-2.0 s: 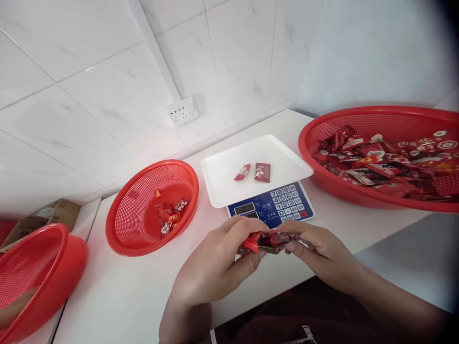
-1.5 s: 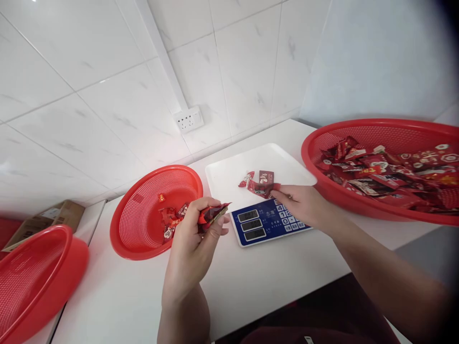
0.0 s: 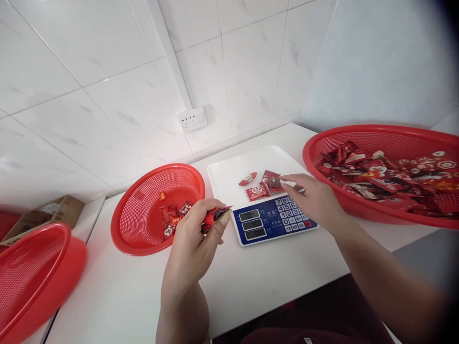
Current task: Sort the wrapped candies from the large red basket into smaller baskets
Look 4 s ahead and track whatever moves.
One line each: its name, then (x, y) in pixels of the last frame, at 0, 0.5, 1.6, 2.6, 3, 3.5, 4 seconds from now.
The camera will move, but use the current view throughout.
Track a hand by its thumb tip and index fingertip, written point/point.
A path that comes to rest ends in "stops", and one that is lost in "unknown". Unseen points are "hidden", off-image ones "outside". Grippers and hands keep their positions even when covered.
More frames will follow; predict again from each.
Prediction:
bunch of red wrapped candies: (214, 217) (271, 254) (267, 242) (266, 181) (262, 179) stops
left hand: (226, 215)/(226, 210) (268, 257)/(266, 259) (267, 252)/(260, 242) (229, 215)/(223, 203) (230, 216)/(225, 204) (147, 221)/(150, 211) (125, 234)/(139, 219)
right hand: (284, 184)/(278, 179) (269, 264)/(271, 264) (269, 249)/(260, 235) (265, 189)/(264, 187) (263, 193)/(259, 186) (314, 187)/(311, 186) (338, 188)/(327, 185)

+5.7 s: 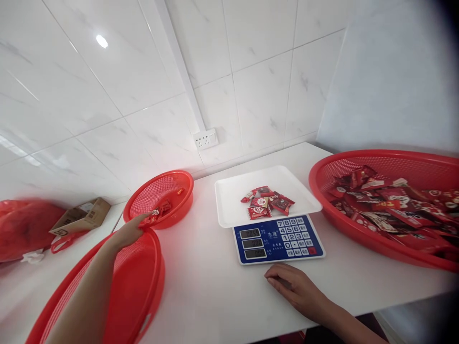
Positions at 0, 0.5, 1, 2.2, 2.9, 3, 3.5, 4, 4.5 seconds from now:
small red plastic basket: (159, 200) (130, 210) (84, 258) (47, 269) stops
small red plastic basket: (111, 291) (175, 221) stops
small red and white candy: (248, 197) (248, 197) (248, 197) hidden hidden hidden (249, 185) hidden hidden
dark red square candy packet: (263, 191) (263, 191) (263, 191) hidden hidden (260, 197) (251, 178) hidden hidden
dark maroon candy packet: (282, 203) (282, 203) (282, 203) hidden hidden hidden (259, 201) hidden hidden
bunch of red wrapped candies: (261, 201) (261, 201) (261, 201) (248, 199) (259, 200) (258, 199) (249, 180) hidden hidden
left hand: (142, 232)/(149, 215) (146, 228)/(137, 232) (145, 218)/(136, 216) (141, 234)/(137, 220) (153, 232)/(148, 218) (156, 233)/(151, 218) (152, 234)/(145, 219) (151, 235)/(143, 220) (162, 233)/(154, 218)
right hand: (269, 277)/(267, 283) (269, 276)/(268, 283) (272, 275)/(268, 278) (244, 201)/(239, 199) (255, 203)/(253, 193) (257, 200)/(253, 196) (252, 182)/(245, 180) (219, 204)/(217, 182) (259, 207)/(252, 202)

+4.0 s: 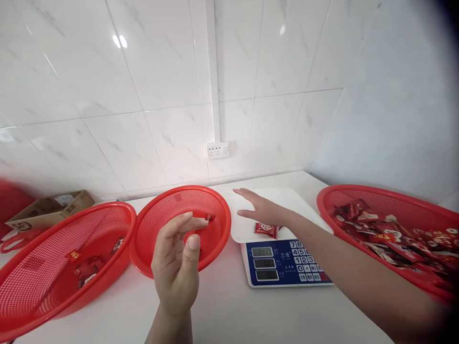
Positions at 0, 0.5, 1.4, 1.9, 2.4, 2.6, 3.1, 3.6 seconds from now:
small red plastic basket: (181, 227) (181, 227) (179, 231) (177, 207) (191, 204) stops
red candy packet with white logo: (266, 229) (270, 220) (166, 213) stops
red candy packet with white print: hidden hidden hidden hidden hidden hidden (403, 225) (298, 207)
brown-red square candy packet: hidden hidden hidden hidden hidden (407, 207) (400, 200) (298, 182)
left hand: (192, 236)/(189, 217) (202, 235)/(199, 216) (217, 247)/(220, 241) (192, 226)/(199, 219) (215, 224)/(212, 213) (223, 224)/(219, 213) (226, 226)/(222, 215) (229, 228)/(225, 215)
right hand: (238, 214)/(234, 192) (273, 224)/(263, 219) (221, 220)/(212, 203) (372, 230)/(361, 216) (390, 219)/(385, 217) (388, 208)/(387, 211) (379, 199)/(381, 206) (292, 182)/(292, 187)

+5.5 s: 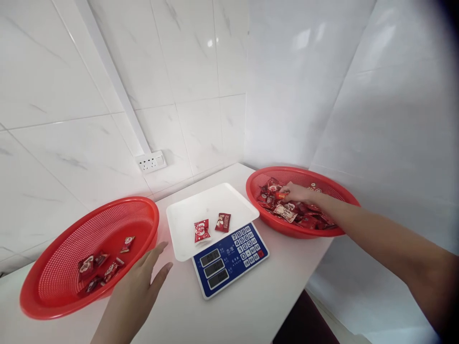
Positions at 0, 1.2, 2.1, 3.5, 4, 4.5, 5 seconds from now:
dark red candy with white emblem: hidden (206, 240) (212, 219) stops
orange-red candy packet: hidden (229, 251) (260, 230) (232, 207) stops
red candy with checkered ends: hidden (210, 243) (79, 299) (247, 282) (206, 207) stops
dark red candy with white label: hidden (209, 271) (107, 320) (238, 320) (243, 327) (244, 321) (248, 323)
left hand: (165, 260)/(164, 244) (194, 245)/(203, 243) (56, 324)/(70, 288) (245, 311)/(238, 293) (250, 326)/(242, 313) (250, 317)/(242, 312) (241, 312)/(242, 330)
right hand: (281, 200)/(279, 196) (217, 253)/(209, 251) (257, 234)/(254, 222) (250, 282)/(246, 280) (237, 264)/(227, 254) (251, 318)/(260, 333) (253, 320)/(262, 334)

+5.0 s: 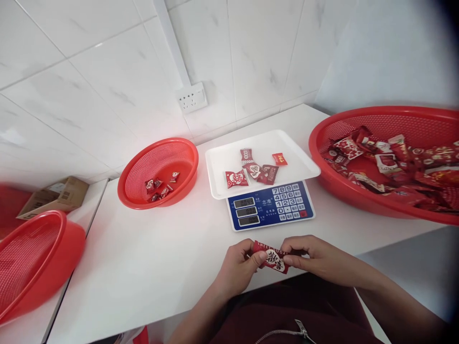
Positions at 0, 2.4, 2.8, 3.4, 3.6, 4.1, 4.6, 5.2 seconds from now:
dark red candy with white label: (272, 258) (255, 176) stops
left hand: (268, 250)/(264, 259) (270, 251)/(267, 250) (272, 254)/(269, 251) (274, 260)/(272, 255) (270, 261)/(268, 257) (274, 262)/(274, 256) (264, 254)/(263, 249) (163, 217)/(159, 212)

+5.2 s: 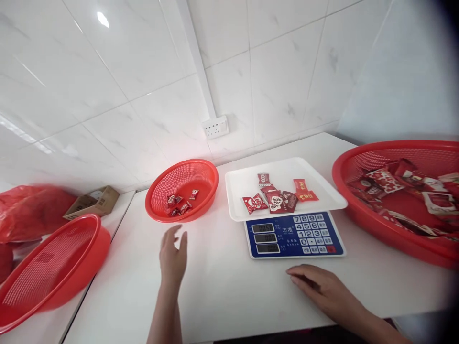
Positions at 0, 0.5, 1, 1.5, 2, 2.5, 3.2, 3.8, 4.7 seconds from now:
small red plastic basket: (52, 270) (52, 270) (87, 279) (127, 289) (169, 214) stops
small red plastic basket: (182, 190) (182, 190) (182, 190) (182, 190) (88, 236) (73, 261) (69, 266) stops
red candy packet with white print: (255, 203) (255, 203) (255, 203) (255, 203) (255, 203) (255, 203) (257, 203) (190, 217) (190, 217)
dark red candy with white emblem: (269, 191) (269, 191) (269, 191) (269, 191) (269, 191) (269, 191) (269, 191) (269, 191) (246, 188)
left hand: (184, 231)/(180, 225) (102, 244)/(82, 244) unknown
right hand: (294, 274)/(287, 273) (290, 273)/(284, 275) (290, 273)/(284, 274) (291, 273)/(284, 273) (291, 272)/(284, 271) (290, 272)/(284, 272) (291, 274)/(285, 272) (292, 273)/(285, 273) (289, 194)/(283, 191)

